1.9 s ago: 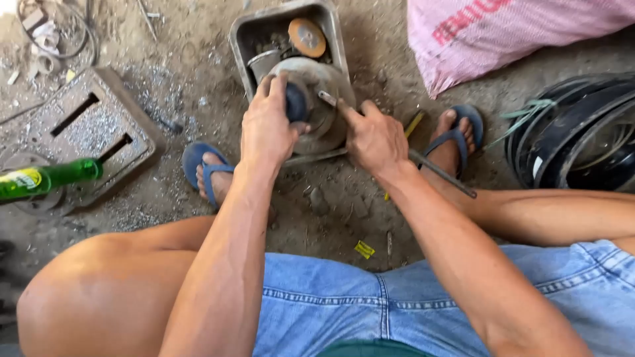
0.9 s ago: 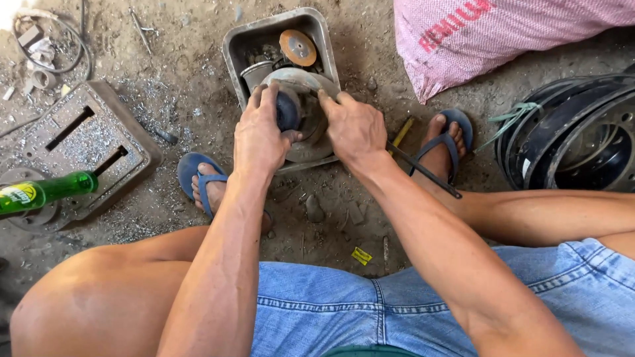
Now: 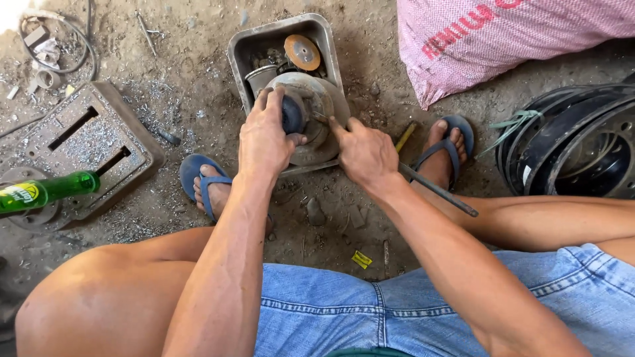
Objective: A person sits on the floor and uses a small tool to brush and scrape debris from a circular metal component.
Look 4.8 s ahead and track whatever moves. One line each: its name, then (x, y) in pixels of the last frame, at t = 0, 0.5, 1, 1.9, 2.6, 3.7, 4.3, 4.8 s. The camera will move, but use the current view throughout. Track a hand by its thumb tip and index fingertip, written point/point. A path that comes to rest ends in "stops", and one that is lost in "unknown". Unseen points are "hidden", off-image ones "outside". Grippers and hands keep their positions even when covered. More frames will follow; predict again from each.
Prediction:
long thin metal scraper: (401, 167) (401, 162) (325, 152) (321, 143) (318, 131) (328, 130) (325, 139) (311, 132)
right hand: (345, 134)/(330, 118) (350, 143)/(335, 122) (316, 153)/(313, 138) (313, 150)/(309, 135) (313, 133)/(310, 119) (316, 124)/(307, 111) (326, 143)/(318, 124) (315, 139)/(307, 116)

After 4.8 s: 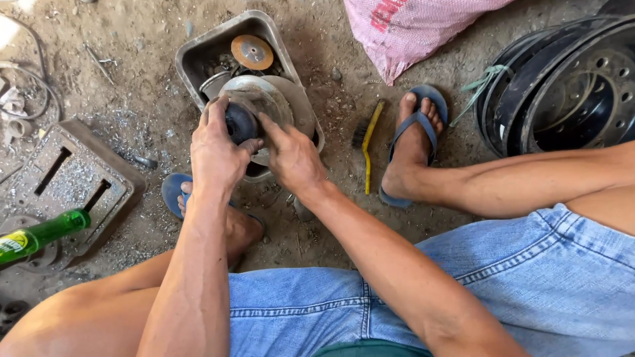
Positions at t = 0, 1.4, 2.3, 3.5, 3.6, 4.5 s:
long thin metal scraper: (270, 134) hidden (274, 120) (278, 103) (270, 112) (281, 123)
right hand: (275, 140)/(262, 119) (263, 137)/(263, 128) (287, 137)/(282, 134) (285, 122)/(278, 127) (276, 123)/(265, 138) (277, 134)/(277, 139)

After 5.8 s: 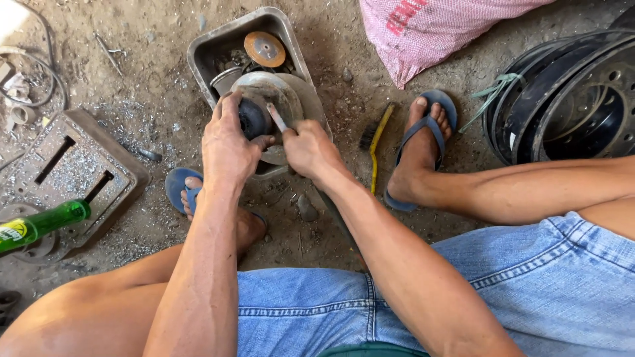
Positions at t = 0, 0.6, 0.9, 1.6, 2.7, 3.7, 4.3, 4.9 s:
long thin metal scraper: (316, 186) (321, 161) (323, 152) (321, 165) (315, 177) (274, 115) (278, 124) (307, 194)
right hand: (285, 137)/(281, 145) (294, 121)/(293, 133) (297, 118)/(297, 128) (292, 132)/(293, 140) (275, 132)/(274, 142) (287, 146)/(278, 118) (278, 147)/(275, 126) (293, 132)/(291, 124)

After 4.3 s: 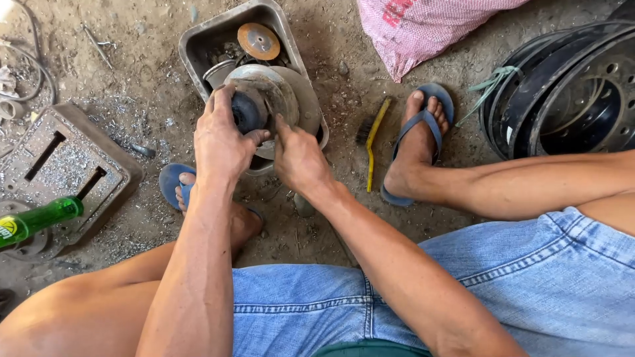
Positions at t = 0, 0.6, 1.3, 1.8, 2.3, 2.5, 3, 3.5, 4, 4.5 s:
round metal component with black rubber end: (261, 108) (261, 108) (262, 109) (265, 110) (286, 82) (295, 88) (275, 106) stops
long thin metal scraper: (274, 119) (304, 191) (288, 135) (320, 110) (385, 90) (369, 110) (313, 123) (306, 119) (309, 148) (321, 129)
left hand: (269, 136)/(233, 89) (270, 134)/(233, 89) (271, 135)/(232, 88) (268, 139)/(229, 86) (287, 112)/(261, 34) (301, 115)/(287, 56) (281, 129)/(245, 73) stops
right hand: (274, 143)/(272, 121) (290, 127)/(288, 119) (283, 134)/(279, 114) (310, 109)/(306, 93) (379, 81)/(371, 82) (358, 106)/(369, 105) (307, 123)/(305, 117) (298, 127)/(303, 125) (307, 155)/(309, 156) (314, 139)/(318, 141)

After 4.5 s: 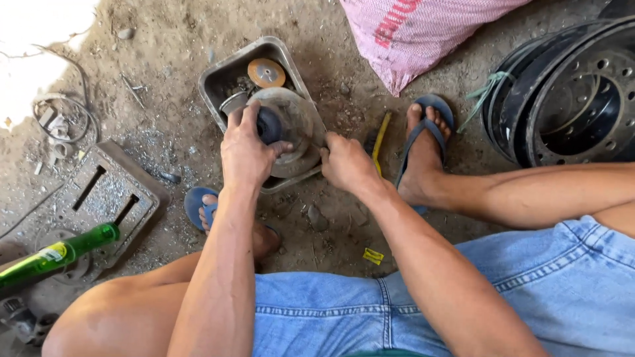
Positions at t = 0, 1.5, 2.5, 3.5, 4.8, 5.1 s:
long thin metal scraper: (326, 145) (389, 145) (316, 121) (297, 136) (314, 149) (311, 142)
left hand: (293, 149)/(256, 102) (293, 148)/(257, 103) (295, 141)/(244, 104) stops
right hand: (321, 154)/(325, 157) (339, 126)/(339, 128) (311, 131)/(315, 132) (295, 141)/(288, 126) (300, 151)/(294, 138) (296, 144)/(290, 135)

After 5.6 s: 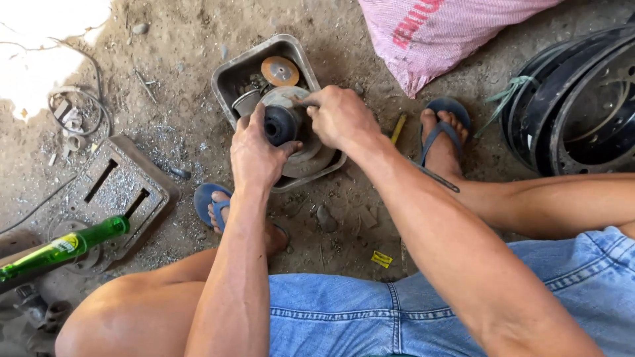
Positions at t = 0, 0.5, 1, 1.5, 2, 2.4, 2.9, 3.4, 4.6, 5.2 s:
long thin metal scraper: (387, 147) (407, 107) (386, 118) (333, 121) (353, 139) (346, 143) (375, 159) (420, 111) (335, 160) (358, 198)
right hand: (309, 120)/(301, 118) (313, 108)/(305, 106) (316, 96)/(313, 93) (325, 121)/(318, 115) (342, 145)/(332, 138) (335, 144)/(326, 138) (340, 142)/(329, 132) (349, 116)/(326, 109) (326, 163)/(337, 180) (323, 151)/(322, 145)

